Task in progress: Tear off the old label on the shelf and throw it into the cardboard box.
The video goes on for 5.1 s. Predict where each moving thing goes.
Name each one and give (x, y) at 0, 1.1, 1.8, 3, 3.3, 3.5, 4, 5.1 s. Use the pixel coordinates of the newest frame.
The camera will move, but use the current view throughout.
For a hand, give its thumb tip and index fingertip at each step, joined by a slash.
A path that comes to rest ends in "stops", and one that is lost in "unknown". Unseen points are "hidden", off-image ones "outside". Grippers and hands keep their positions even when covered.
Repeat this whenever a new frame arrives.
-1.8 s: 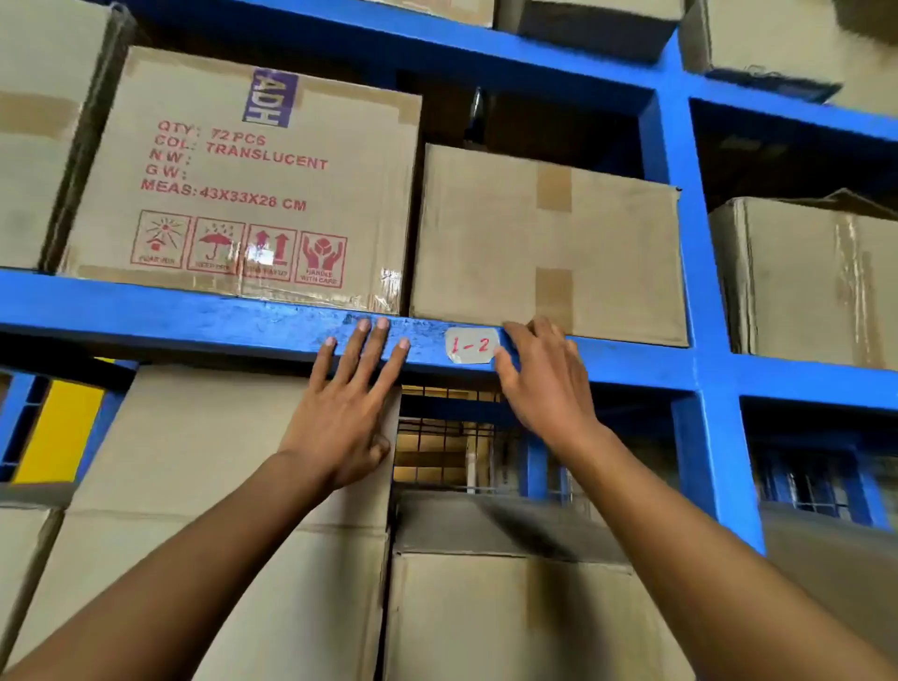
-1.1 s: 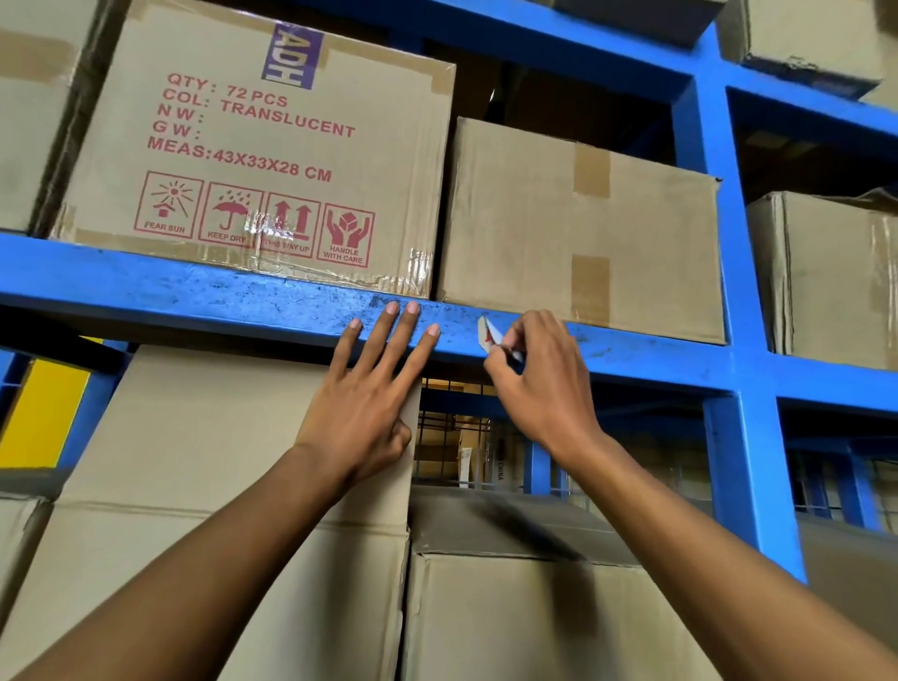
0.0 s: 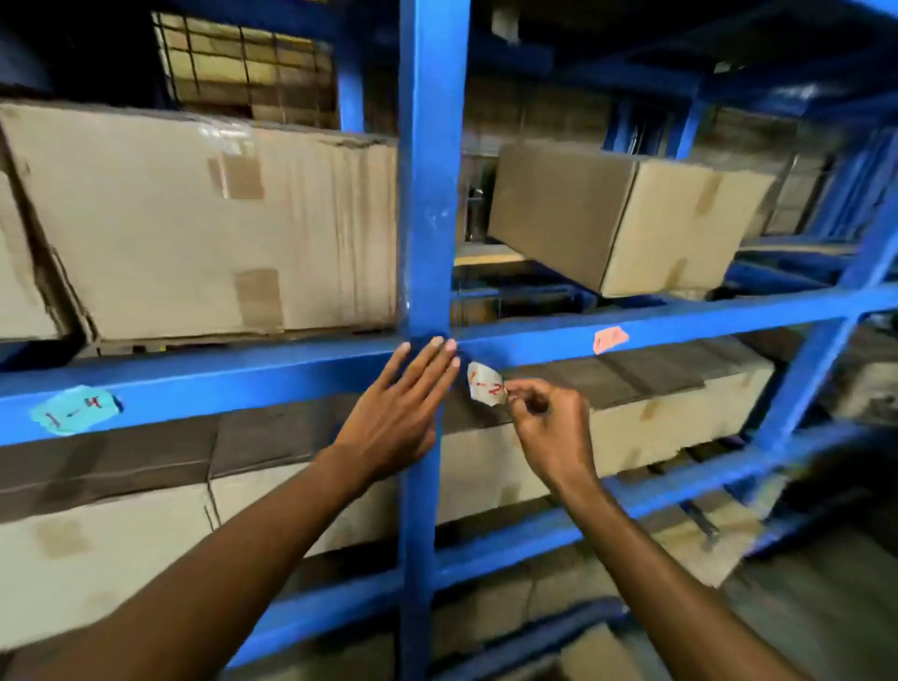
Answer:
old white 1-2 label: (485, 383) outside stops
old teal 1-4 label: (76, 410) hidden hidden (122, 419) (257, 482) (371, 492) (541, 630) outside
left hand: (428, 419)/(446, 356) (420, 581)/(442, 517) (394, 633)/(403, 556) (18, 517)/(3, 409) (89, 524)/(87, 422) (254, 553)/(264, 462) (443, 593)/(446, 518) (438, 595)/(440, 538)
right hand: (513, 397)/(498, 388) outside (486, 633)/(478, 627) (81, 437)/(91, 433) (234, 483)/(228, 480) (370, 503)/(363, 497) (561, 630)/(560, 635) (587, 662)/(583, 654)

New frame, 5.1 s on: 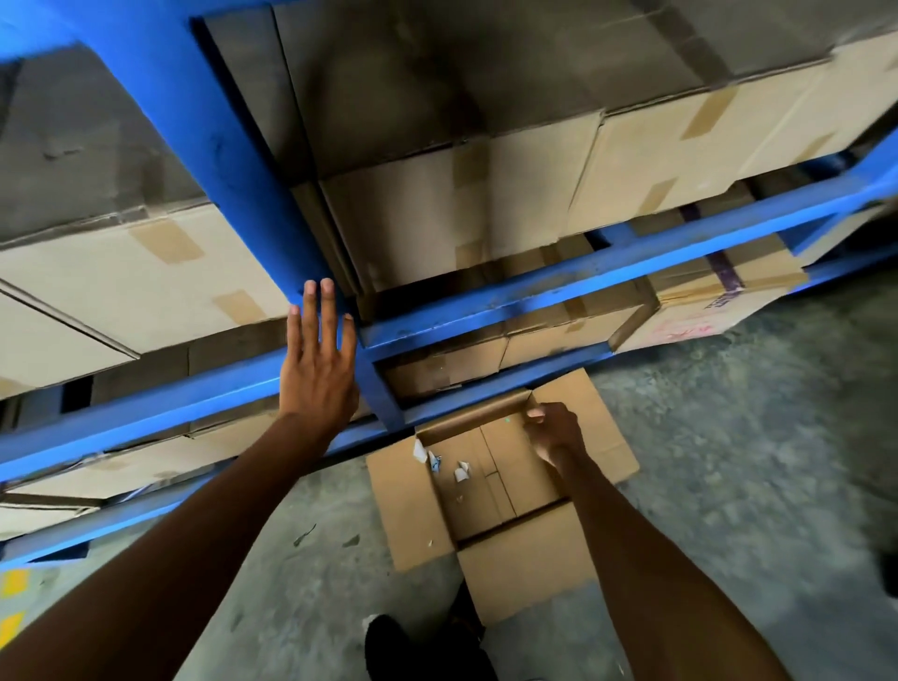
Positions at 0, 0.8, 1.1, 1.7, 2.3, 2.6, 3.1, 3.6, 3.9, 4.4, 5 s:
old orange 1-3 label: hidden hidden hidden hidden hidden hidden (404, 166) (479, 390) (423, 416) stops

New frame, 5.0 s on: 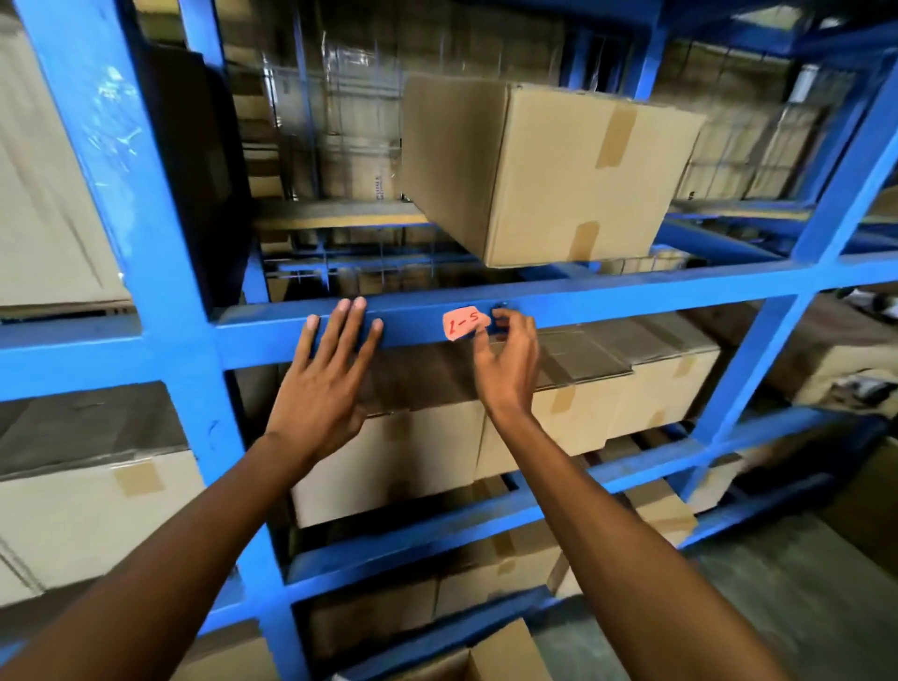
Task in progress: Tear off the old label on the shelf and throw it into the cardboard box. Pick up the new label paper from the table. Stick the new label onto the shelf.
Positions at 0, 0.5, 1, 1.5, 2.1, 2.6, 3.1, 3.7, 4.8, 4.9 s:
old pink 1-5 label: (464, 323) (441, 362) (411, 586) outside outside hidden hidden hidden hidden hidden
new lime green 1-2 label: hidden hidden hidden hidden hidden hidden hidden hidden (254, 580) (114, 508)
new blue 1-4 label: hidden hidden hidden hidden hidden hidden hidden hidden outside (14, 614)
new teal 1-3 label: hidden hidden hidden hidden hidden hidden hidden hidden outside (78, 624)
left hand: (352, 405)/(371, 320) (360, 406)/(375, 330) (289, 592)/(300, 522) (246, 620)/(276, 550) (264, 628)/(287, 555) outside unknown
right hand: (482, 327)/(493, 313) (445, 381)/(452, 386) (426, 614)/(423, 620) (430, 680)/(445, 677) outside outside unknown

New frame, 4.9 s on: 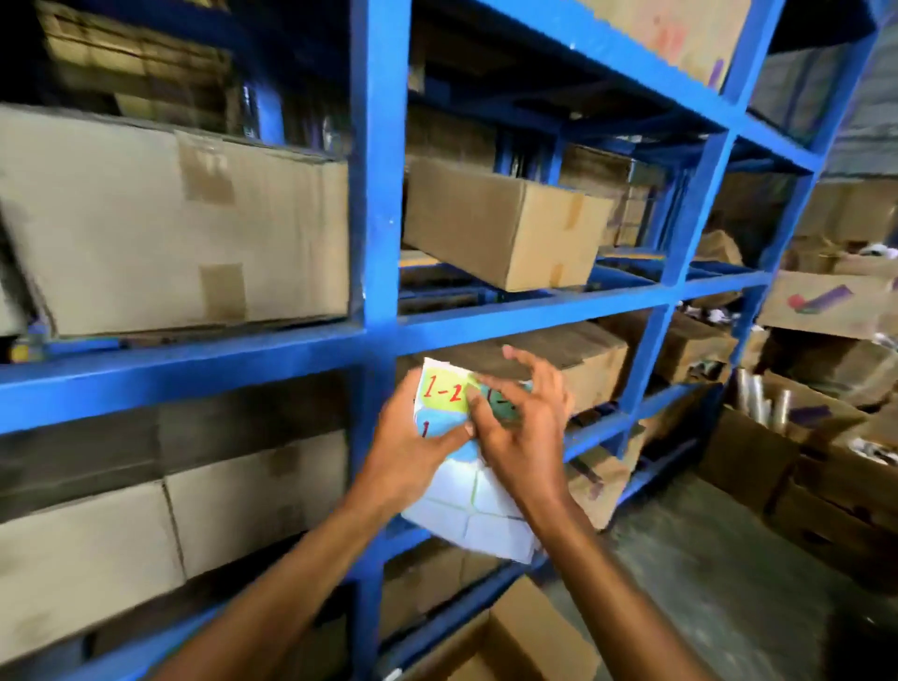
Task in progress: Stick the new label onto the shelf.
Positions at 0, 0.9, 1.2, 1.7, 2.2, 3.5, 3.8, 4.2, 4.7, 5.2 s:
white label sheet: (470, 466) (38, 335) outside outside outside outside outside outside outside outside
new lime green 1-2 label: (446, 390) outside outside outside outside outside outside outside outside outside
new blue 1-4 label: (438, 427) outside outside outside outside hidden hidden hidden hidden hidden
new teal 1-3 label: (502, 402) (31, 227) (8, 169) outside outside outside outside outside outside outside
left hand: (475, 430)/(461, 383) (10, 274)/outside outside outside outside outside outside outside outside outside
right hand: (472, 395)/(471, 380) outside outside outside outside outside outside outside outside outside

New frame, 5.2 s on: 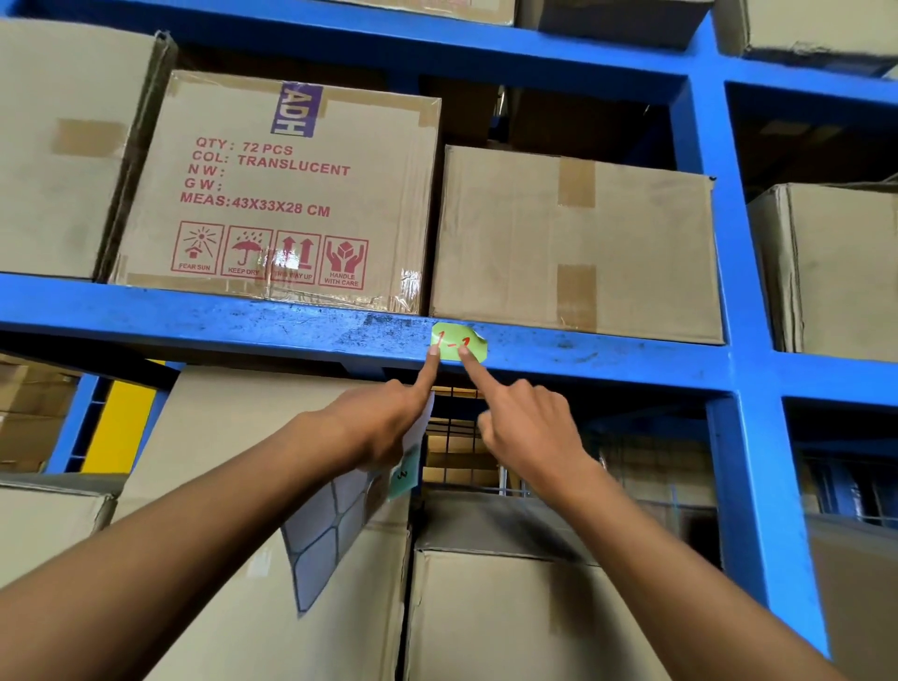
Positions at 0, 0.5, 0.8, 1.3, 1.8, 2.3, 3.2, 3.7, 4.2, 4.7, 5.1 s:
white label sheet: (351, 494) (321, 500) (323, 493) (347, 467) (311, 541) (378, 575) (348, 667) outside outside outside outside
new blue 1-4 label: hidden hidden hidden hidden hidden (357, 529) (315, 608) outside outside outside outside
new teal 1-3 label: (404, 473) (385, 463) (378, 462) (397, 454) (377, 504) (433, 481) (390, 538) outside outside outside outside
left hand: (397, 444)/(439, 338) (386, 421)/(440, 338) (382, 432)/(435, 337) (391, 427)/(435, 314) (371, 477)/(422, 386) (370, 509)/(347, 402) (307, 551)/(327, 503) outside/(317, 672) outside outside outside
right hand: (483, 402)/(464, 333) (472, 400)/(453, 326) (507, 385)/(502, 309) (517, 399)/(518, 317) (479, 412)/(474, 346) (420, 516)/(415, 488) (354, 616)/(349, 610) outside outside outside outside

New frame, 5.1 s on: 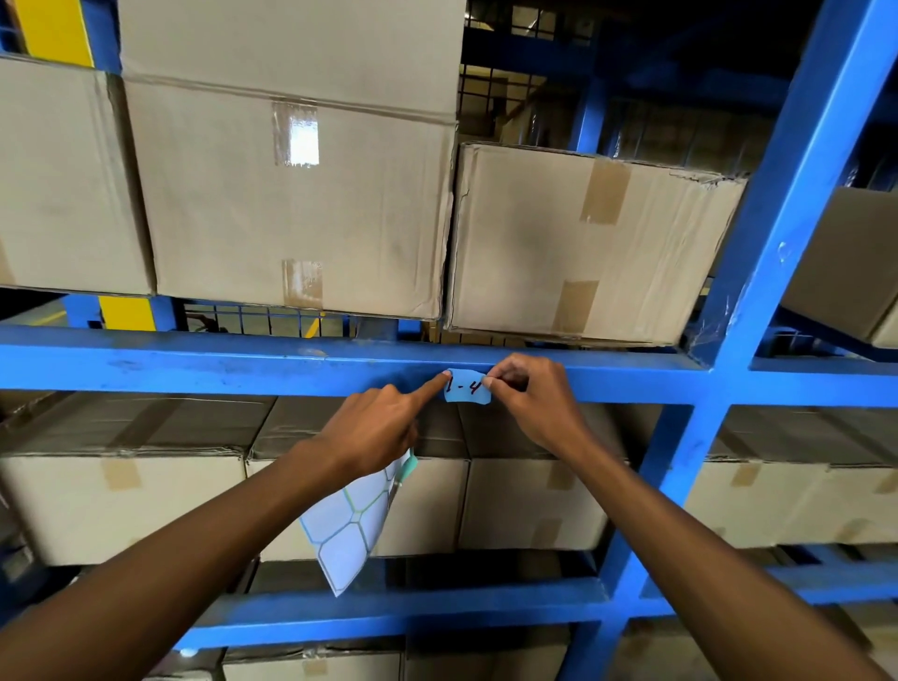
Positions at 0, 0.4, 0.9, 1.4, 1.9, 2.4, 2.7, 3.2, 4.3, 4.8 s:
white label sheet: (354, 506) (338, 512) (328, 521) (306, 540) (310, 550) (336, 554) (490, 560) (799, 543) outside outside
new teal 1-3 label: (407, 468) (390, 467) hidden hidden hidden hidden (547, 515) (836, 478) outside outside
left hand: (418, 409)/(446, 355) (399, 412)/(445, 352) (398, 415)/(445, 356) (388, 422)/(449, 374) (380, 437)/(439, 375) (395, 439)/(445, 375) (507, 472)/(498, 399) (771, 453)/(742, 384) outside outside
right hand: (485, 381)/(486, 376) (487, 377)/(489, 374) (488, 373)/(509, 385) (468, 397)/(483, 333) (474, 382)/(483, 340) (481, 370)/(484, 340) (574, 393)/(565, 379) (857, 481)/(838, 467) outside outside

